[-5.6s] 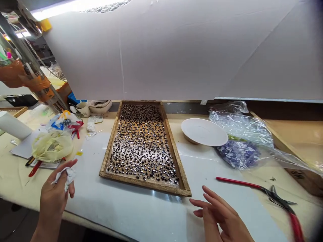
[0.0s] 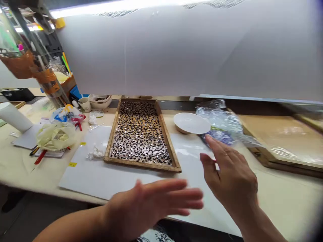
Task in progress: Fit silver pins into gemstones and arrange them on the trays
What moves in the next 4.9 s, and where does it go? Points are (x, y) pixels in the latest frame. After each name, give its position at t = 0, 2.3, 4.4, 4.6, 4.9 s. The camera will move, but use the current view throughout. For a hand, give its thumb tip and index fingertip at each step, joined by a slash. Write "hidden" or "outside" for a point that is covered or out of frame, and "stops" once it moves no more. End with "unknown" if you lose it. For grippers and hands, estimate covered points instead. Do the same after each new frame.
left hand: (152, 189)/(175, 176) (94, 120)/(91, 117) unknown

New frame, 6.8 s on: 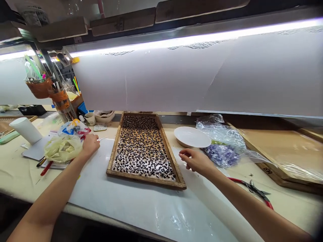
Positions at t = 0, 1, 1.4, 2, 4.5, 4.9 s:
white plate: (192, 137) (192, 137) (188, 136) (196, 136) (205, 136) (205, 136)
left hand: (100, 142)/(97, 139) (115, 140)/(112, 138) (174, 132)/(171, 129) unknown
right hand: (178, 155)/(178, 156) (200, 143)/(197, 146) (202, 140)/(199, 141) (203, 134)/(202, 136) (166, 152)/(167, 152) (169, 156)/(170, 155)

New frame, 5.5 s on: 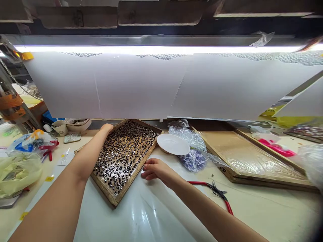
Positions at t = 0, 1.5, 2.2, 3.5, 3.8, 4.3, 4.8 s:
wooden tray of black gemstones: (124, 155) (122, 146) (122, 145) (125, 141) (124, 140) (128, 135) (128, 131)
white plate: (173, 144) (173, 144) (173, 144) (176, 154) (175, 161) (185, 165) (203, 163)
left hand: (115, 123)/(113, 123) (90, 145)/(90, 145) (90, 155)/(89, 150) (123, 162)/(123, 162) (120, 158)/(119, 159) (116, 148)/(117, 149) (118, 144)/(118, 145)
right hand: (144, 167)/(145, 166) (142, 160)/(133, 161) (153, 156)/(148, 150) (171, 156)/(170, 160) (171, 165)/(171, 169) (177, 172)/(175, 176) (190, 171)/(187, 174)

